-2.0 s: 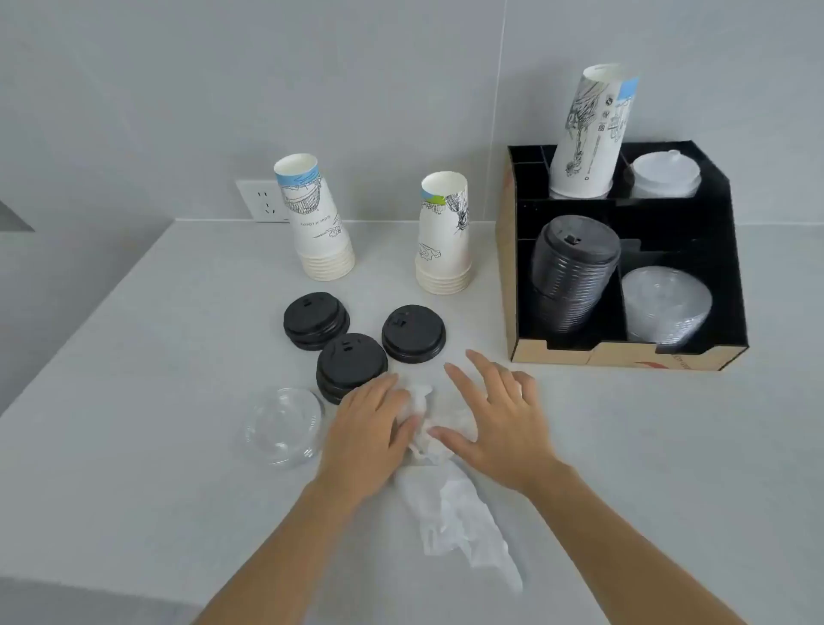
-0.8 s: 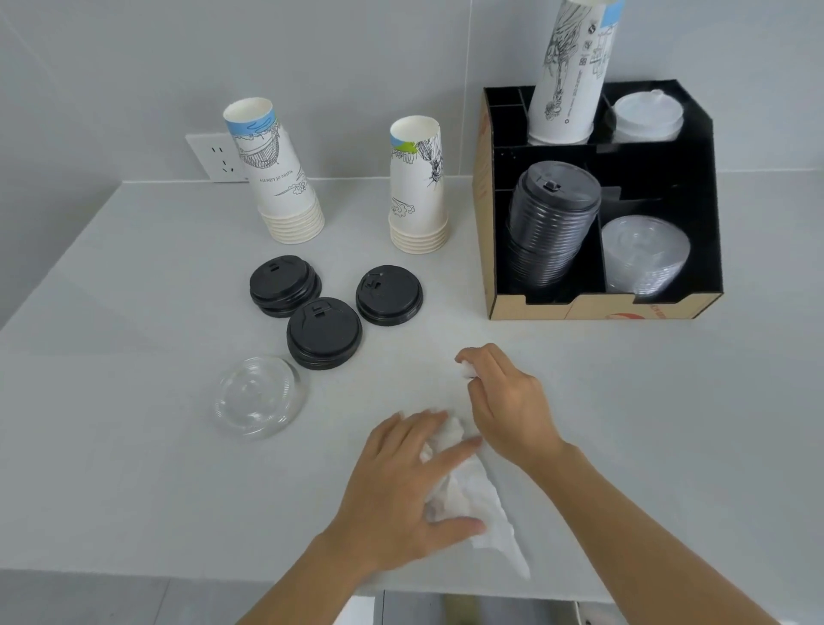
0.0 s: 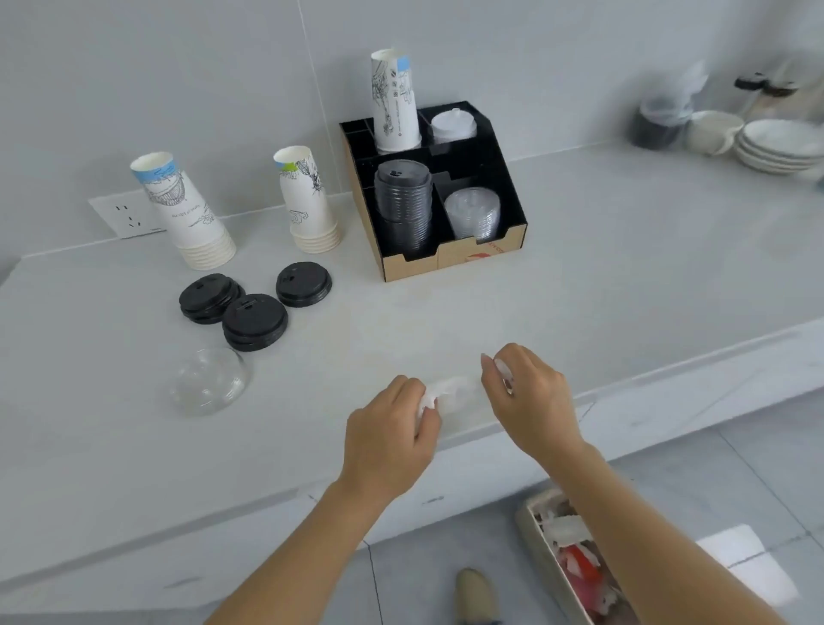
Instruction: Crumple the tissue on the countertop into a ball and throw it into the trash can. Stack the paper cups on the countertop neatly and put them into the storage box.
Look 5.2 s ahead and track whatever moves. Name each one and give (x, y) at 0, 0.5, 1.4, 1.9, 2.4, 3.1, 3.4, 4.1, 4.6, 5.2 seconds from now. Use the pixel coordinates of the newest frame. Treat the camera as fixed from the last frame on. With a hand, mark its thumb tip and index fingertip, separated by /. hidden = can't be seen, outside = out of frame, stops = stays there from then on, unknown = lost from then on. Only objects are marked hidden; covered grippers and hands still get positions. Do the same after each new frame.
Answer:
large white tissue: (444, 396) (662, 450) (611, 534) (594, 561) (594, 561) (594, 561) (594, 561) hidden hidden hidden
small white tissue: (503, 371) (743, 462) (646, 564) (639, 577) (631, 592) (631, 592) (631, 592) hidden hidden hidden
left hand: (425, 397)/(413, 415) (623, 444)/(602, 457) (602, 524)/(598, 529) (593, 546)/(591, 518) (683, 528)/(666, 481) (740, 417)/(688, 351) (609, 361)/(556, 303) (282, 242)/(250, 203) (227, 203)/(188, 177) (266, 193)/(233, 175)
right hand: (490, 355)/(505, 380) (725, 439)/(739, 471) (646, 556)/(652, 574) (597, 556)/(616, 547) (694, 527)/(734, 501) (783, 433)/outside (671, 372)/(721, 291) (336, 212)/(372, 142) (268, 168)/(288, 96) (271, 174)/(288, 123)

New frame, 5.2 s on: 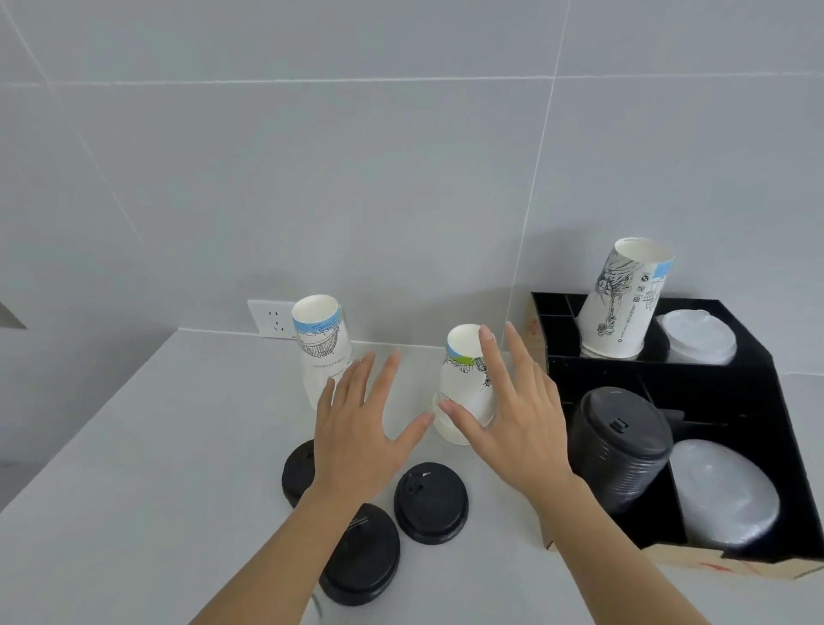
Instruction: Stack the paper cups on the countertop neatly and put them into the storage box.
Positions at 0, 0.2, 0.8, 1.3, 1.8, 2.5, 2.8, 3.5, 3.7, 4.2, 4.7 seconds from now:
paper cup stack with green and blue band: (463, 381) (463, 381) (468, 376) (461, 355) (413, 268) (297, 254) (314, 309) (329, 334) (334, 338) (338, 329) (404, 212)
paper cup stack with blue band: (323, 348) (323, 348) (323, 348) (323, 348) (323, 348) (323, 348) (323, 348) (323, 348) (328, 391) (332, 390) (381, 305)
left hand: (427, 405)/(392, 354) (453, 414)/(424, 357) (483, 424)/(448, 364) (471, 392)/(453, 336) (430, 330)/(384, 250) (324, 309)/(275, 241) (337, 357)/(303, 301) (276, 339)/(299, 337) (297, 340)/(315, 342) (303, 343)/(331, 340) (351, 229)/(385, 234)
right hand: (443, 393)/(485, 325) (439, 389)/(487, 328) (435, 394)/(497, 352) (427, 380)/(488, 329) (374, 307)/(446, 238) (265, 288)/(327, 219) (288, 341)/(337, 280) (356, 326)/(358, 321) (351, 334)/(343, 336) (364, 329)/(337, 329) (433, 220)/(392, 218)

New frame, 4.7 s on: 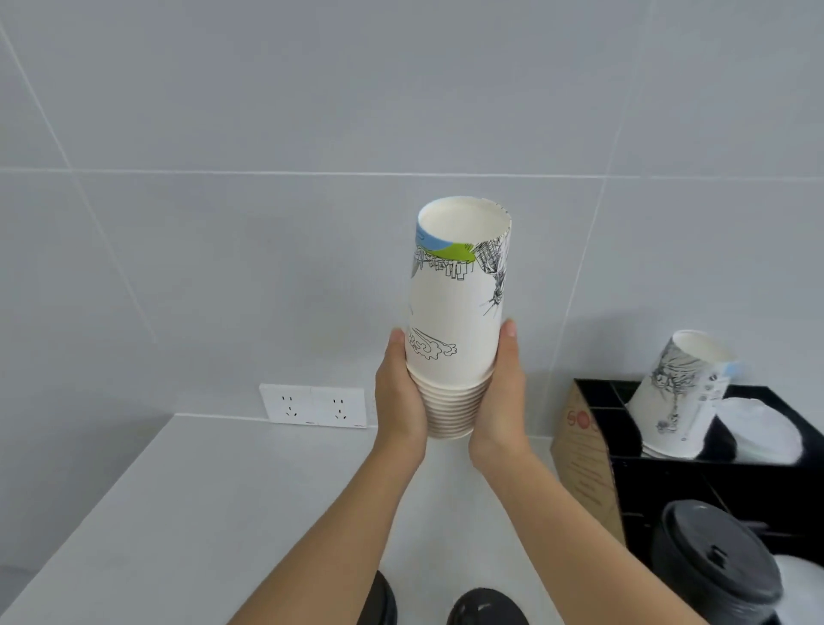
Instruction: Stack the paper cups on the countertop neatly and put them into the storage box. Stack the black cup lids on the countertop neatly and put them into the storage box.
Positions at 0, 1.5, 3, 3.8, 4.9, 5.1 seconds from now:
paper cup stack with green and blue band: (457, 307) (674, 319) (687, 324) stops
paper cup stack with blue band: (449, 421) (768, 413) hidden hidden hidden hidden
left hand: (403, 327)/(443, 334) (662, 350)/(677, 363) (654, 399)/(569, 302) outside/(302, 551) outside outside
right hand: (496, 320)/(451, 317) (734, 357)/(731, 369) (722, 391)/(788, 275) outside/(404, 527) outside outside

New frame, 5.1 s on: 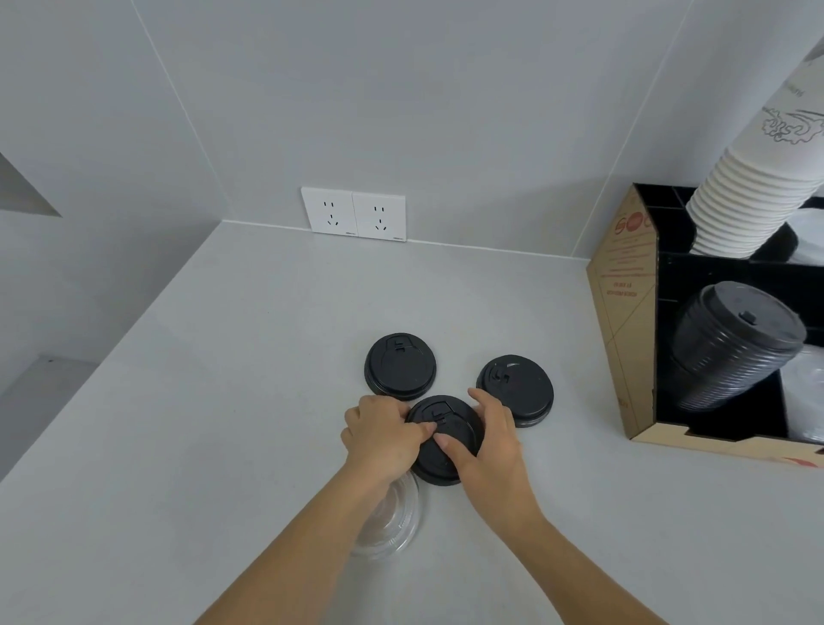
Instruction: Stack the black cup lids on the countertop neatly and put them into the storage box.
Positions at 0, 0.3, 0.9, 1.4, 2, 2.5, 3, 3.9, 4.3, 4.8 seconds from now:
short stack of black lids: (443, 439) (456, 428) (522, 364) (513, 383) (524, 384) (498, 336) (420, 306) (399, 349) (402, 352) (407, 338)
short stack of black lids: (516, 389) (516, 389) (516, 389) (516, 389) (534, 404) (505, 357) (425, 327) (402, 367) hidden hidden
short stack of black lids: (400, 366) (400, 366) (400, 366) (400, 366) (400, 366) (400, 366) (400, 366) (400, 366) (405, 383) (410, 372)
left hand: (428, 416)/(418, 424) (444, 409)/(429, 396) (513, 351)/(483, 342) (503, 361)/(482, 362) (551, 415)/(503, 344) (528, 383)/(469, 293) (432, 355)/(397, 265) (413, 365)/(367, 310) (403, 336)/(367, 325) (407, 328)/(389, 312)
right hand: (437, 434)/(463, 388) (452, 429)/(472, 392) (520, 352)/(530, 323) (513, 366)/(521, 341) (511, 376)/(518, 347) (495, 329)/(503, 300) (418, 297)/(433, 272) (395, 343)/(408, 329) (392, 349)/(404, 327) (409, 334)/(420, 302)

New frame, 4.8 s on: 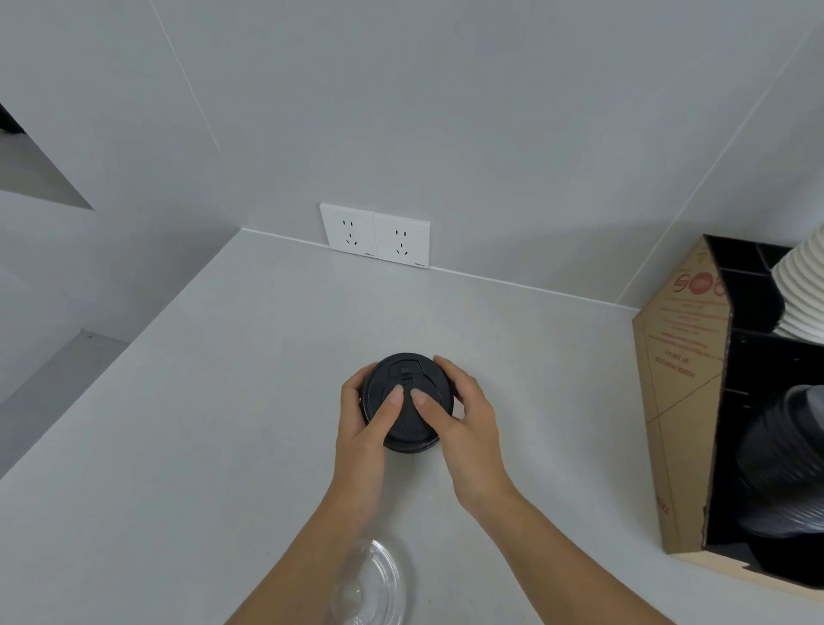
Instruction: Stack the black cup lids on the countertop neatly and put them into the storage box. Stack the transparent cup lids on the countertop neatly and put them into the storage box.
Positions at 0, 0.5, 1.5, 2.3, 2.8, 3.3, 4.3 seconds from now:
short stack of black lids: (408, 398) (540, 340) outside outside outside stops
transparent plastic lid: (367, 588) (367, 588) (367, 588) (367, 588) (367, 588) (367, 588) (350, 593)
transparent plastic lid: (367, 593) (367, 593) (367, 593) (367, 593) (367, 593) (360, 597) (347, 606)
left hand: (407, 392)/(391, 365) (520, 306)/(510, 284) outside outside outside outside/(382, 476) outside/(303, 524)
right hand: (410, 394)/(429, 356) (549, 344)/(589, 287) outside outside outside outside/(707, 559) (323, 608)/(394, 508)

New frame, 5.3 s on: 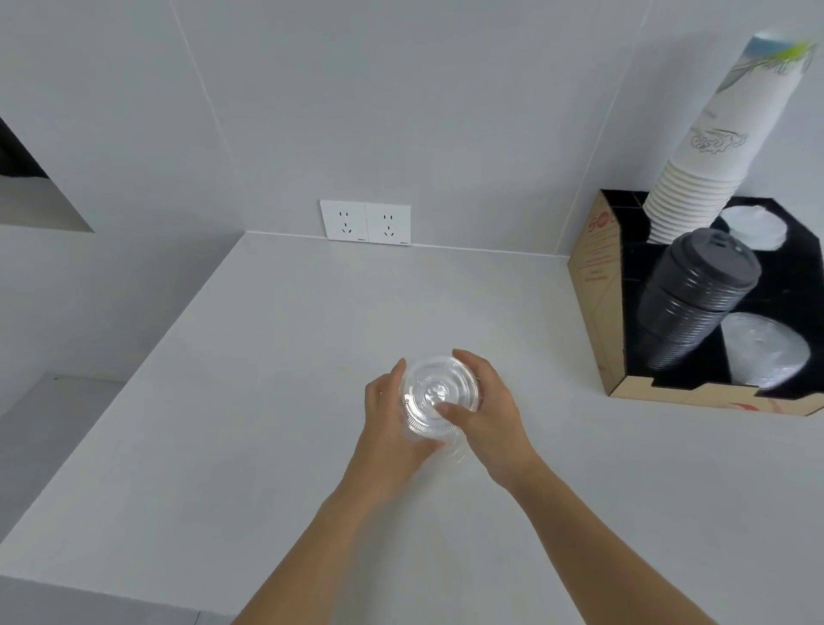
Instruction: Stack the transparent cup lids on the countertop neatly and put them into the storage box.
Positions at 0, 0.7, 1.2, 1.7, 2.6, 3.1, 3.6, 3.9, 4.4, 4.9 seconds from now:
transparent plastic lid: (439, 396) (458, 377) (483, 381) (457, 396) (476, 413) (625, 395) (807, 352) (812, 337) (770, 333) (760, 335)
transparent plastic lid: (435, 423) (448, 427) (382, 405) (420, 393) (473, 414) (624, 396) (806, 353) (813, 337) (773, 333) (763, 335)
left hand: (452, 437)/(406, 359) (427, 440)/(418, 393) (363, 403)/(358, 389) (400, 381)/(392, 374) (450, 400)/(449, 390) (597, 381)/(593, 368) outside/(782, 312) outside/(802, 303) (793, 361)/(757, 300) (798, 362)/(741, 321)
right hand: (435, 407)/(447, 353) (459, 390)/(479, 336) (483, 387)/(504, 349) (463, 399)/(470, 366) (490, 399)/(495, 377) (647, 380)/(657, 357) outside outside (800, 322)/(799, 310) (782, 324)/(776, 303)

